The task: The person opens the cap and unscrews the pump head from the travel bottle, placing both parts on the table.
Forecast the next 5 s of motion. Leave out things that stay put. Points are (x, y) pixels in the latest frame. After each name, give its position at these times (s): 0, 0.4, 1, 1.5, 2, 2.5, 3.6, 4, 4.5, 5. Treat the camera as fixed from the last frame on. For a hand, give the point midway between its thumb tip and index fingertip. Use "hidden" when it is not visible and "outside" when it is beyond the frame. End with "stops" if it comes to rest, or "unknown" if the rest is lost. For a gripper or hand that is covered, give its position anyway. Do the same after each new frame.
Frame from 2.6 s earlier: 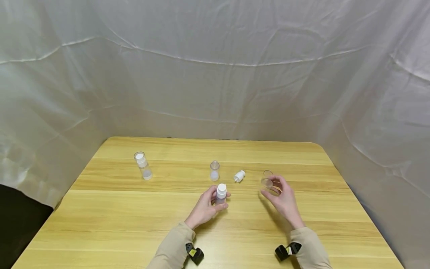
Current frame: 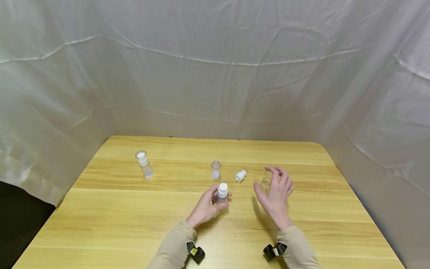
right hand: (262, 176) (264, 185) (270, 184) (235, 178) (220, 188) stops

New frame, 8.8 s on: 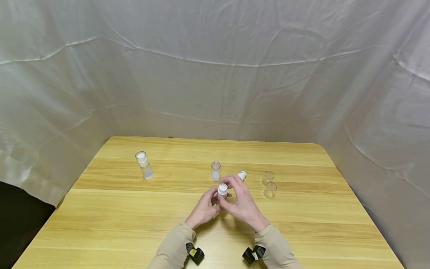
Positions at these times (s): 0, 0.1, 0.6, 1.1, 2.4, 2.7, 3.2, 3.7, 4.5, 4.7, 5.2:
white pump head: (222, 190) (222, 190) (223, 190) (223, 190) (223, 191) (223, 191) (222, 190) (223, 190) (224, 189) (226, 186) (233, 182)
right hand: (220, 191) (220, 191) (220, 191) (220, 192) (221, 191) (222, 191) (221, 191) (222, 191) (224, 190) (225, 187) (234, 182)

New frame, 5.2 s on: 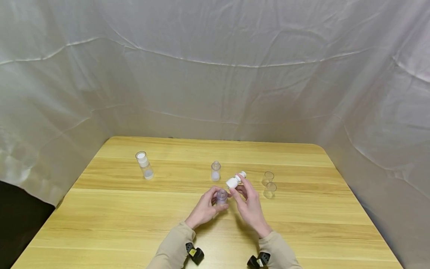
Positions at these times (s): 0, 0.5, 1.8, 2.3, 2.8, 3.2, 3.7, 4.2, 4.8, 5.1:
clear travel bottle body: (222, 198) (222, 198) (221, 198) (222, 197) (222, 197) (221, 197) (216, 189) (215, 183) stops
white pump head: (233, 182) (241, 183) (242, 188) (242, 187) (245, 190) stops
left hand: (229, 200) (229, 200) (229, 200) (229, 199) (229, 200) (228, 198) (222, 189) (218, 183) stops
right hand: (234, 183) (241, 184) (241, 192) (242, 189) (245, 186) (245, 188) stops

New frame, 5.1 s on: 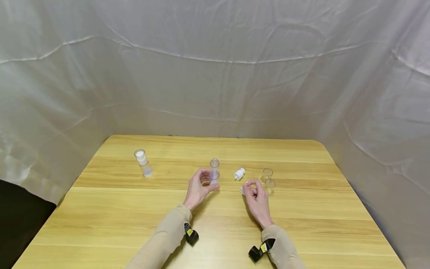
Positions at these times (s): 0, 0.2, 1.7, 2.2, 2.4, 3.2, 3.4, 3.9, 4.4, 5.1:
clear travel bottle with white pump: (144, 166) (144, 166) (144, 166) (144, 166) (144, 166) (144, 165) (144, 165) (147, 167) (161, 172) (187, 185)
clear plastic cap: (140, 155) (140, 155) (140, 155) (140, 155) (140, 155) (140, 156) (140, 156) (142, 158) (157, 163) (184, 175)
left hand: (216, 180) (215, 179) (144, 159) (144, 158) (146, 161) (150, 162) (149, 162) (153, 164) (167, 170) (192, 184)

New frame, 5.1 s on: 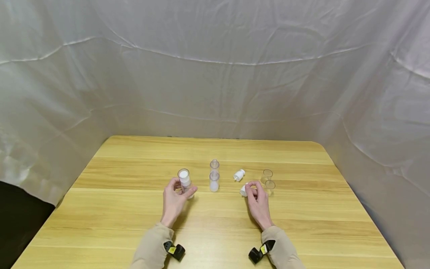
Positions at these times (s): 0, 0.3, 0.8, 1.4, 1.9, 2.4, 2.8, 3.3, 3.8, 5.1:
clear travel bottle with white pump: (187, 186) (198, 193) (213, 200) (213, 203) (214, 202) (213, 202) (216, 204) stops
clear plastic cap: (184, 176) (197, 183) (213, 191) (214, 194) (214, 194) (214, 194) (216, 195) stops
left hand: (192, 185) (204, 192) (220, 202) (220, 204) (220, 204) (220, 203) (222, 205) stops
right hand: (247, 187) (247, 187) (248, 187) (248, 187) (245, 186) (236, 184) (227, 189) (218, 200) stops

